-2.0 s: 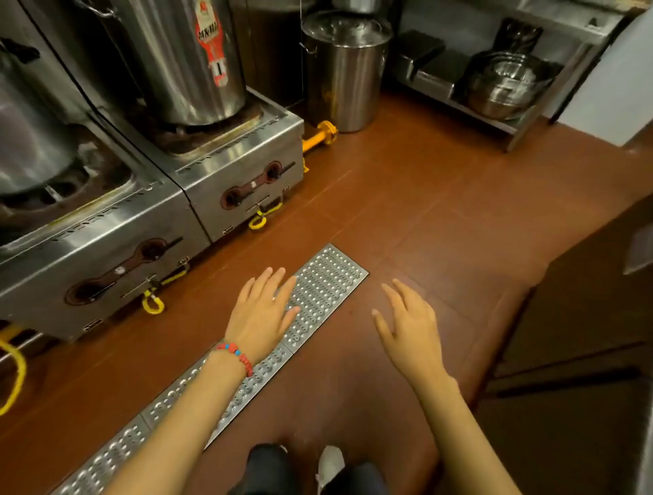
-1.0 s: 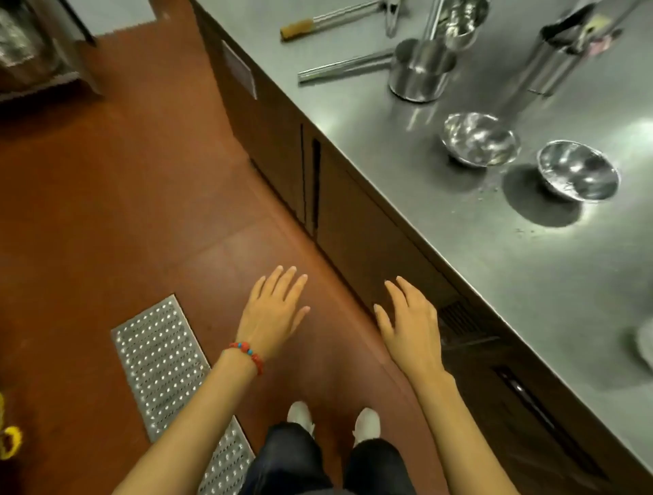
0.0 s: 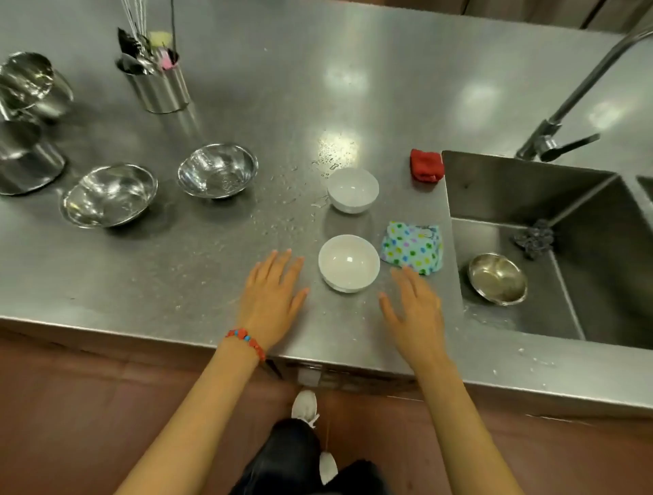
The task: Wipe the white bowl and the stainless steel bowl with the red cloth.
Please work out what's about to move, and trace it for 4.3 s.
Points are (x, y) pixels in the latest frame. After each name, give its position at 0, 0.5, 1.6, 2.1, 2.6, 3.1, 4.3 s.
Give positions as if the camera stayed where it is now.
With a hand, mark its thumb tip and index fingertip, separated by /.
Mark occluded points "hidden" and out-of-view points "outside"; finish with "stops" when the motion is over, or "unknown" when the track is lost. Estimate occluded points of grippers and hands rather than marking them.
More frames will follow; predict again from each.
red cloth: (426, 165) (426, 165) (419, 163) (401, 167) (378, 175) (356, 187) (349, 196)
left hand: (305, 284)/(298, 251) (329, 208)/(326, 185) (343, 167)/(332, 156) (334, 181)/(325, 173) (337, 198)/(337, 178) (340, 203)/(345, 174) (334, 184)/(336, 160)
right hand: (382, 296)/(395, 268) (410, 225)/(423, 210) (415, 163)/(424, 155) (402, 165)/(406, 158) (377, 173)/(385, 165) (353, 191)/(364, 179) (347, 198)/(347, 197)

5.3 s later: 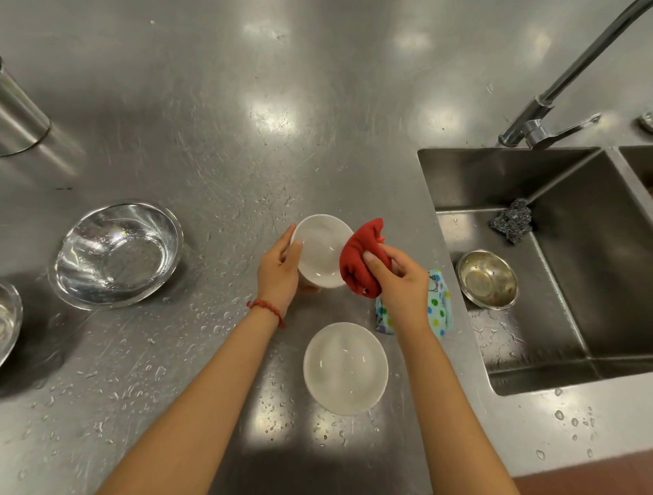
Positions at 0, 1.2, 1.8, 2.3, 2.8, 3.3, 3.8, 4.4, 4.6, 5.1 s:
red cloth: (362, 258) (372, 363) (369, 358) (361, 346) (364, 350) (368, 361) (372, 371) (288, 370) (221, 356) (119, 268)
white bowl: (346, 368) (341, 364) (349, 368) (366, 363) (369, 366) (345, 356) (338, 350) (341, 357) stops
left hand: (299, 238)/(297, 224) (319, 366)/(326, 340) (342, 359)/(342, 321) (346, 356)/(349, 319) (345, 363)/(349, 323) (321, 341)/(328, 316) (311, 336)/(319, 318) (204, 351)/(212, 348) (111, 342)/(121, 334) (59, 283)/(68, 291)
right hand: (369, 250)/(372, 238) (375, 359)/(379, 340) (366, 358)/(373, 340) (360, 349)/(358, 330) (365, 354)/(361, 338) (371, 357)/(372, 341) (375, 366)/(380, 350) (289, 364)/(289, 357) (223, 351)/(220, 340) (118, 267)/(119, 253)

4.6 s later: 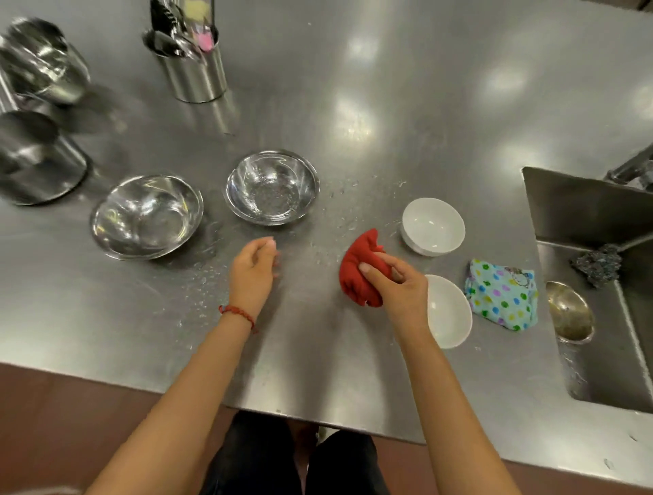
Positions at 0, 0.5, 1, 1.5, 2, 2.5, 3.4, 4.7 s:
red cloth: (361, 267) (284, 192) (283, 195) (276, 185) (275, 207) (269, 214) (304, 204) (266, 169)
smaller stainless steel bowl: (271, 188) (271, 188) (280, 187) (278, 188) (280, 191) (280, 200) stops
left hand: (271, 242)/(276, 240) (231, 196)/(235, 203) (241, 195)/(246, 211) (242, 199)/(236, 210) (246, 200)/(237, 213) (245, 200)/(237, 214) (244, 196)/(235, 210) (242, 196)/(233, 209)
right hand: (361, 266)/(368, 253) (284, 191)/(288, 181) (280, 196)/(287, 186) (274, 185)/(280, 180) (270, 207)/(275, 202) (266, 215)/(266, 214) (307, 207)/(314, 207) (266, 172)/(268, 160)

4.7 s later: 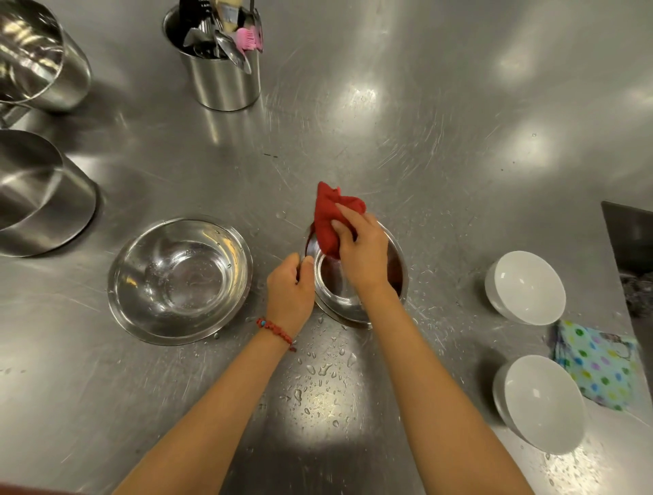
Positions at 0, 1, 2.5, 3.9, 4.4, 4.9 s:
red cloth: (333, 216) (345, 288) (185, 275) (176, 286) (201, 270) (194, 301)
smaller stainless steel bowl: (356, 269) (355, 264) (373, 262) stops
larger stainless steel bowl: (181, 280) (181, 280) (201, 276) (188, 272) (184, 270) (188, 276)
left hand: (306, 253)/(303, 278) (302, 268)/(303, 294) (124, 266)/(114, 289) (118, 271)/(101, 294) (116, 268)/(98, 293) (123, 275)/(103, 299)
right hand: (334, 221)/(334, 204) (348, 287)/(348, 273) (185, 275)/(203, 255) (164, 302)/(178, 273) (193, 283)/(205, 272) (189, 313)/(190, 303)

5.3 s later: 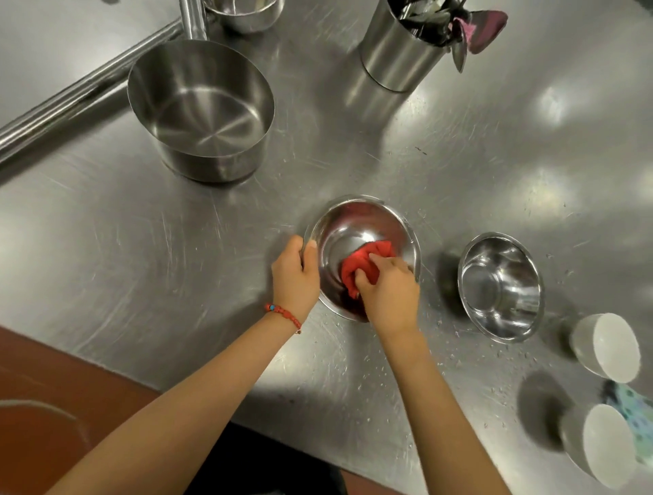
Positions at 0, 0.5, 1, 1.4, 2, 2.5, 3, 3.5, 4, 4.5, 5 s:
red cloth: (362, 264) (337, 240) (340, 226) (341, 214) (379, 211) (401, 258) (405, 299) (446, 354) outside (652, 494) outside
larger stainless steel bowl: (362, 258) (362, 257) (361, 249) (360, 249) (356, 255) (357, 259) (356, 268) (356, 274) stops
left hand: (309, 239)/(302, 262) (307, 240)/(300, 264) (305, 233)/(299, 255) (305, 231)/(298, 254) (303, 235)/(297, 259) (305, 239)/(303, 266) (311, 249)/(300, 275) (376, 314)/(367, 281) (519, 481)/(502, 431) (628, 452)/(618, 415) outside
right hand: (360, 270)/(368, 256) (331, 240)/(341, 227) (329, 234)/(346, 214) (341, 213)/(357, 195) (374, 208)/(396, 198) (399, 254)/(423, 244) (411, 291)/(424, 276) (461, 350)/(460, 332) outside/(571, 494) outside outside

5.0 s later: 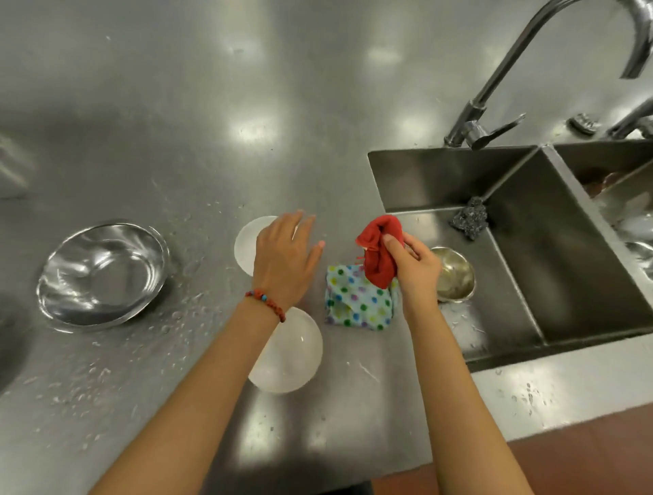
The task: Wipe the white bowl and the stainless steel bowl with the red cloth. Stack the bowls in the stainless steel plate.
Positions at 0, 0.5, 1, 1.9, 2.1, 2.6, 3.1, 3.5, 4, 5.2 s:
red cloth: (380, 249) (367, 191) (366, 198) stops
white bowl: (255, 244) (255, 244) (255, 244) (273, 246) (282, 238) (289, 251) (188, 245) (98, 250) (117, 264) (119, 280)
white bowl: (286, 351) (286, 351) (286, 351) (283, 348) (284, 347) (276, 346) (133, 338) (9, 316) (35, 264) (109, 260)
left hand: (316, 243)/(308, 221) (347, 208)/(334, 190) (320, 216)/(305, 200) (247, 336)/(249, 321) (250, 347)/(252, 328) (244, 361)/(244, 338) (92, 364)/(89, 347) outside outside (41, 273)/(44, 272)
right hand: (384, 239)/(383, 232) (369, 185)/(377, 174) (350, 204)/(354, 197) (298, 253)/(295, 237) (307, 247)/(304, 232) (316, 257)/(312, 241) (223, 251)/(215, 236) (130, 256)/(132, 237) (132, 268)/(135, 262) (173, 263)/(167, 266)

